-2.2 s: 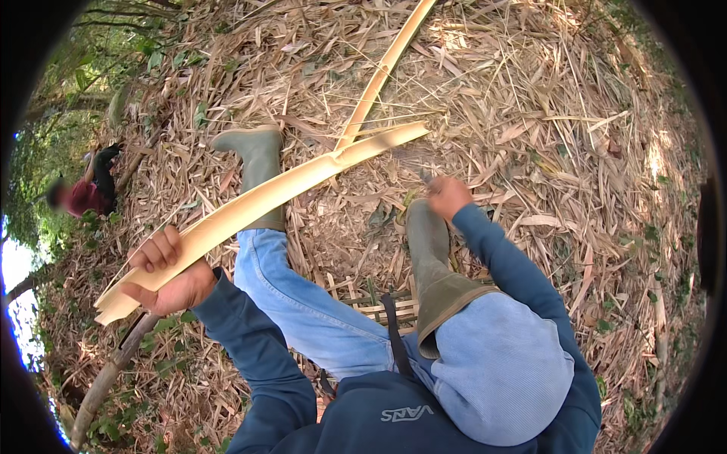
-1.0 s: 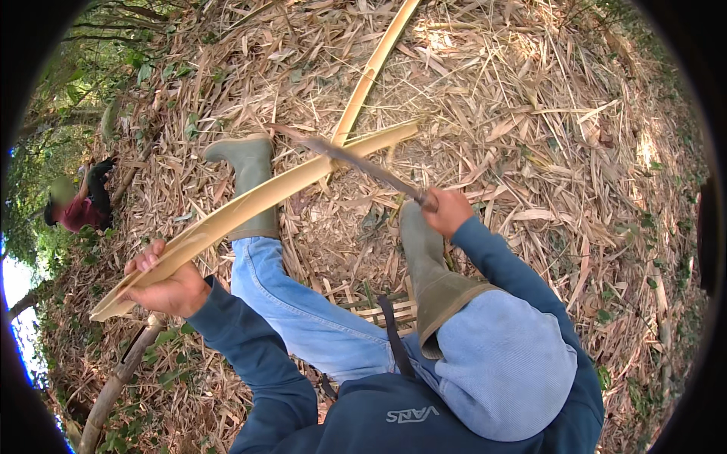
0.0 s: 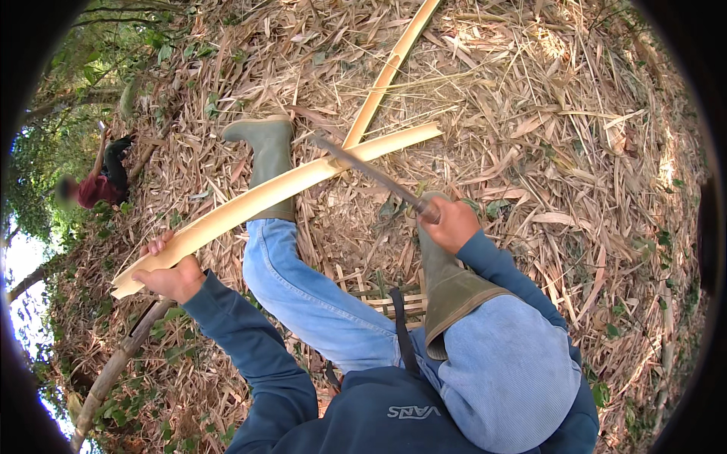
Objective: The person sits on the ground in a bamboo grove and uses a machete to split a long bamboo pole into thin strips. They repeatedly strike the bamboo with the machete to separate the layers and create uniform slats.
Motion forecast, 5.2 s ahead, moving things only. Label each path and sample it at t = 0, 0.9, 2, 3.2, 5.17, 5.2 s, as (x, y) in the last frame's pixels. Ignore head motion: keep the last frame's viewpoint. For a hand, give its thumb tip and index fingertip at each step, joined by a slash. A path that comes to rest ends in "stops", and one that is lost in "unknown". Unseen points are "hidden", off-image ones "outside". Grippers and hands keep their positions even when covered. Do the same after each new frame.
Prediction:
split bamboo slat with green back: (282, 188) (280, 197) (290, 191) (290, 172) (429, 77) (426, 77)
machete with wooden handle: (381, 178) (360, 206) (385, 165) (471, 154) (470, 177) (470, 177)
left hand: (131, 281)/(145, 251) (137, 285)/(152, 264) (138, 276)/(158, 261) (124, 275)/(153, 244) (220, 235)/(233, 191) (179, 241)/(200, 171)
right hand: (424, 220)/(431, 209) (417, 234)/(421, 221) (445, 197)/(446, 193) (488, 188)/(491, 187) (487, 159)/(501, 155) (486, 159)/(500, 156)

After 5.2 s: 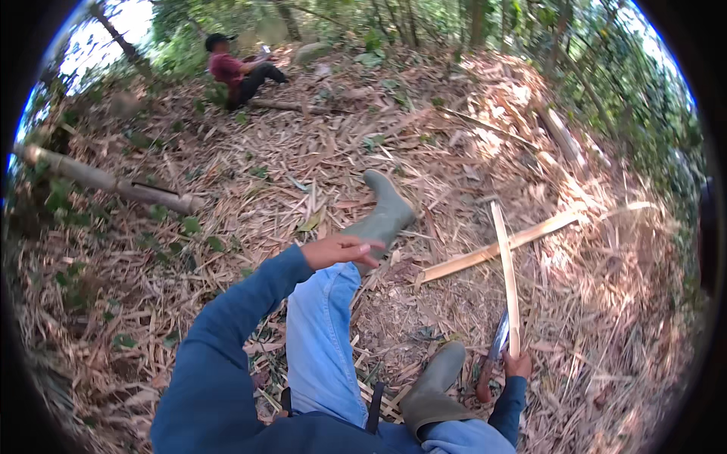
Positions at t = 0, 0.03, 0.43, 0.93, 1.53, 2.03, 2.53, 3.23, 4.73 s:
split bamboo slat with green back: (508, 272) (505, 271) (516, 274) (532, 282) (484, 304) (488, 304) (485, 307) (425, 325) (413, 325)
machete with wooden handle: (496, 350) (496, 350) (496, 350) (496, 350) (494, 343) (486, 350) (465, 349) (516, 332) (538, 330)
left hand: (353, 259)/(371, 240) (360, 242)/(391, 216) (257, 401)/(344, 348) (477, 326)/(478, 328) (410, 334)/(412, 331) (427, 327)/(429, 335) (406, 335)/(405, 345) (298, 350)/(299, 363) (285, 345)/(283, 353)
right hand: (500, 349)/(509, 353) (499, 349)/(508, 353) (497, 361)/(505, 366) (523, 285)/(515, 288) (473, 376)/(487, 371) (469, 389)/(479, 388) (486, 378)/(495, 373) (511, 355)/(517, 352) (525, 357)/(529, 360)

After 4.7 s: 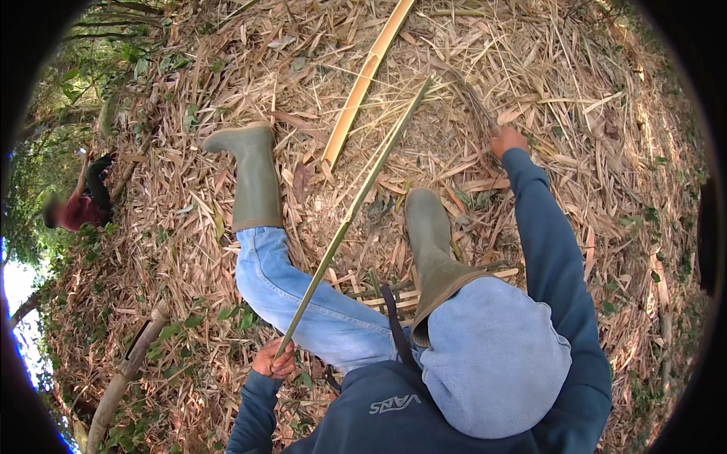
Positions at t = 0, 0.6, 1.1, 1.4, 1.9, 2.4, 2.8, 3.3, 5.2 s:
split bamboo slat with green back: (354, 210) (350, 215) (342, 234) (335, 205) (342, 206) (347, 208) (333, 217) (338, 211) (185, 85)
machete with wooden handle: (479, 108) (414, 173) (478, 114) (473, 142) (369, 230) (411, 143) (402, 151) (369, 215) (455, 126)
left hand: (281, 339)/(287, 347) (286, 339)/(296, 351) (280, 348)/(291, 360) (259, 325)/(268, 323) (265, 329)/(268, 324) (273, 327)/(282, 330) (255, 344)/(263, 352) (256, 345)/(257, 338) unknown
right hand: (492, 140)/(500, 139) (465, 185)/(465, 172) (495, 145)/(501, 140) (472, 186)/(479, 176) (426, 240)/(428, 227) (445, 180)/(450, 171) (445, 174)/(445, 165) (430, 225)/(430, 214) (356, 112)/(356, 104)

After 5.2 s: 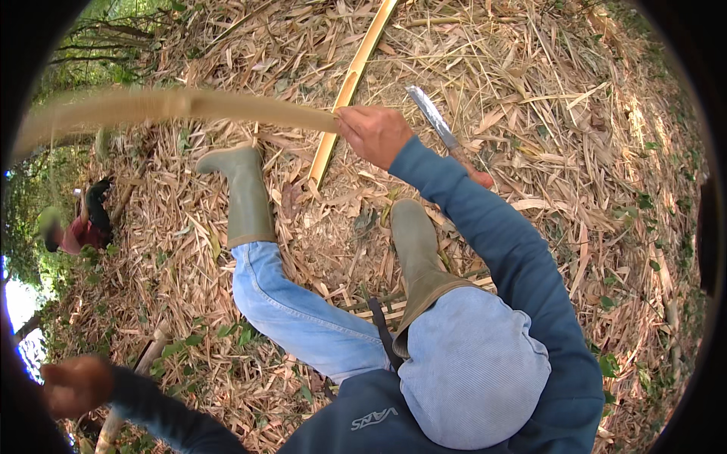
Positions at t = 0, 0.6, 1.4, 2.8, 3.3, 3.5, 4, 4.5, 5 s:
split bamboo slat with green back: (182, 104) (392, 137) (377, 154) (341, 221) (321, 248) (306, 244) (402, 78) (378, 141) (385, 158)
machete with wooden handle: (445, 134) (445, 134) (406, 170) (393, 177) (436, 116) stops
left hand: (53, 346)/(36, 341) (384, 237)/(379, 228) (363, 227)/(374, 230) (301, 349)/(301, 343) (232, 361)/(231, 344) (181, 347)/(179, 317) (335, 178)/(337, 168) (366, 246)/(374, 248) (360, 253)/(373, 258)
right hand: (344, 125)/(343, 118) (412, 164)/(415, 163) (444, 213)/(449, 198) (447, 183)/(446, 173) (413, 166)/(413, 129) (405, 197)/(402, 179) (396, 134)/(398, 141) (442, 146)/(456, 130) (464, 152)/(479, 144)

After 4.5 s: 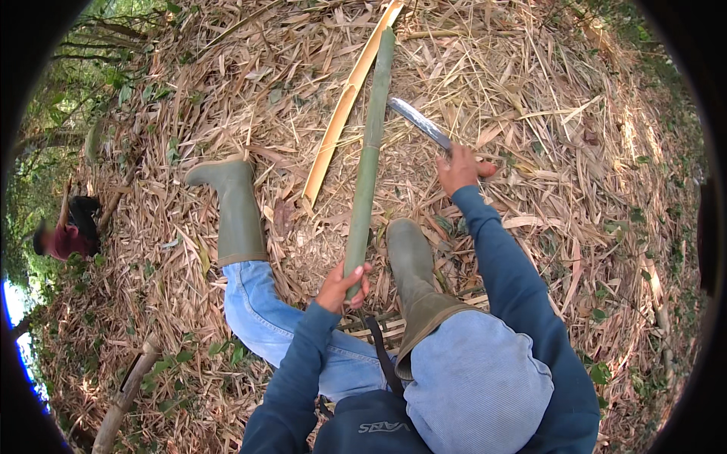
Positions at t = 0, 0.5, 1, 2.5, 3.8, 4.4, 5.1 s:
split bamboo slat with green back: (369, 159) (376, 177) (375, 166) (370, 181) (372, 192) (375, 189) (368, 183)
machete with wooden handle: (437, 136) (429, 134) (398, 168) (393, 202) (401, 232) (406, 175) (370, 242)
left hand: (357, 268)/(366, 269) (352, 276)/(365, 279) (359, 264)/(367, 265) (347, 281)/(361, 287) (339, 291)/(357, 299) (355, 293)/(363, 300) (348, 297)/(339, 290)
right hand: (433, 162)/(448, 145) (456, 167)/(470, 158) (455, 206)/(461, 194) (444, 221)/(447, 210) (453, 208)/(455, 199) (451, 213)/(454, 203) (435, 242)/(440, 229)

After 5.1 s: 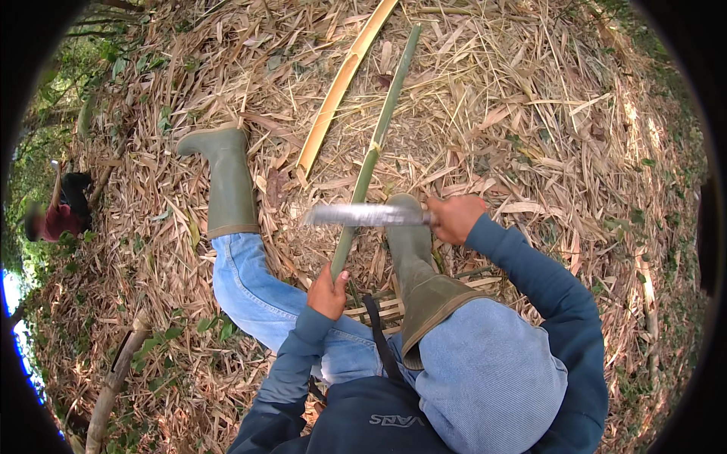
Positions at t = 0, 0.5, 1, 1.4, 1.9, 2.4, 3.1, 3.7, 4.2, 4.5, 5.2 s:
split bamboo slat with green back: (374, 153) (368, 170) (336, 224) (323, 187) (322, 209) (321, 216) (328, 215) (323, 221) (340, 213) (336, 215) (332, 223)
machete with wooden handle: (381, 216) (428, 133) (412, 150) (361, 198) (381, 187) (412, 131) (414, 149) (437, 122) (359, 239) (371, 216) (424, 127)
left hand: (345, 272)/(336, 264) (324, 303)/(319, 295) (288, 362)/(283, 353) (283, 332)/(271, 316) (281, 353)/(270, 338) (271, 355)/(257, 339) (278, 353)/(261, 338) (260, 363)/(254, 350) (281, 343)/(277, 343) (277, 344)/(274, 343) (263, 356)/(261, 356)
right hand: (439, 221)/(446, 208) (456, 179)/(462, 170) (455, 166)/(458, 164) (421, 220)/(423, 206) (433, 194)/(437, 185) (445, 167)/(451, 163) (442, 194)/(447, 186) (456, 158)/(465, 156) (419, 237)/(423, 226) (432, 217)/(436, 206) (451, 166)/(456, 163)

